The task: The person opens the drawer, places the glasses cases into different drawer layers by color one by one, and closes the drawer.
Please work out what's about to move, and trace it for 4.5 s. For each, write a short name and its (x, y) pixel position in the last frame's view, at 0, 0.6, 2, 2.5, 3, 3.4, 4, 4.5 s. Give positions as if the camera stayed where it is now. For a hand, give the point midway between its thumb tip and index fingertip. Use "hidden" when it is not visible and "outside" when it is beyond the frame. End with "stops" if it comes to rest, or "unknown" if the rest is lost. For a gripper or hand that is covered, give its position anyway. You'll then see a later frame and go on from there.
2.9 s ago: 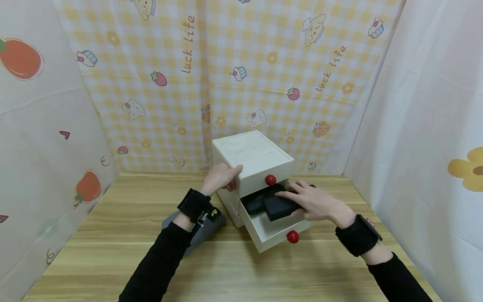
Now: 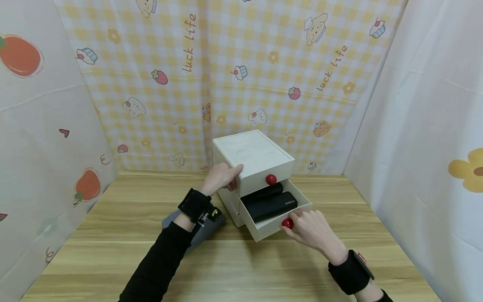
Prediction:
flat black rectangular case: (273, 207) (263, 196) hidden hidden hidden hidden hidden hidden
white drawer with red knob: (276, 216) (267, 205) (263, 197) stops
white drawer with red knob: hidden (252, 217) (252, 217) (252, 217) (263, 210) (262, 209) (262, 210) (267, 213)
left hand: (237, 177) (237, 177) (237, 177) (250, 211) (262, 218) (263, 213) (264, 213) (272, 221)
right hand: (288, 229) (276, 212) (268, 199) (298, 161) (286, 154) (284, 159) stops

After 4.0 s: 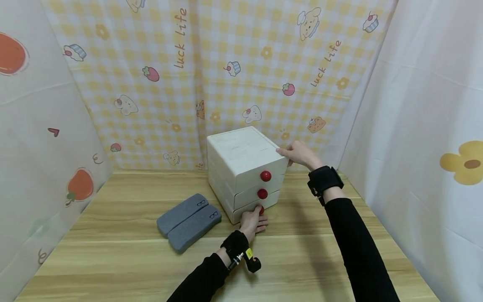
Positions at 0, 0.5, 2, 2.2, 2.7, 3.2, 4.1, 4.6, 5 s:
white drawer with red knob: (256, 207) (261, 210) (271, 229) stops
gray glasses case: (195, 229) (195, 229) (195, 229) (195, 229) (195, 229) (196, 229) (202, 231) (234, 226) (266, 219)
left hand: (259, 210) (267, 218) (285, 262) (281, 270) (220, 231) (204, 226) (209, 232) (240, 230) (273, 223)

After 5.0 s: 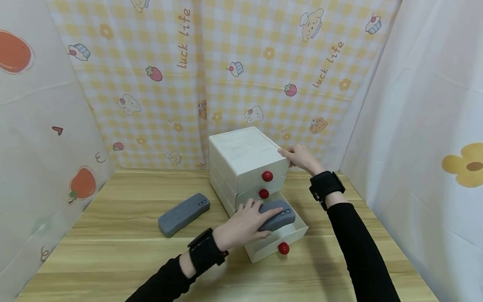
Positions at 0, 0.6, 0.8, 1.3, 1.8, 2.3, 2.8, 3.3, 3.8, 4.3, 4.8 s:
gray glasses case: (268, 219) (270, 215) (268, 216) (262, 212) stops
gray glasses case: (184, 214) (184, 214) (184, 214) (184, 214) (184, 214) (184, 214) (184, 214) (184, 214) (185, 213) (185, 214) (198, 217)
left hand: (274, 223) (281, 219) (279, 218) (270, 215) (268, 213) (267, 217) (256, 224) (217, 210) (197, 210) (197, 210) (207, 216)

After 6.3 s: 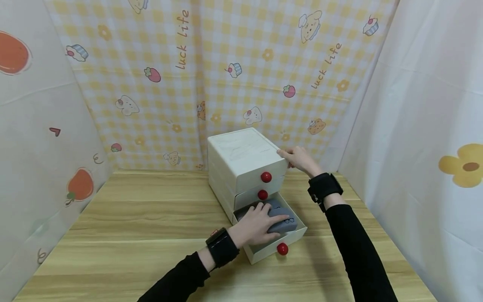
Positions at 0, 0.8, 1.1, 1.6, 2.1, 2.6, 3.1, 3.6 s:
white drawer with red knob: (274, 238) (274, 238) (274, 238) (274, 238) (274, 238) (272, 233) (272, 229) (266, 214)
gray glasses case: (272, 225) (270, 229) (270, 226) (268, 224) (267, 223) (267, 223) (266, 221) (257, 210)
left hand: (282, 228) (281, 229) (280, 227) (282, 228) (288, 242) (284, 249) (287, 249) (273, 226)

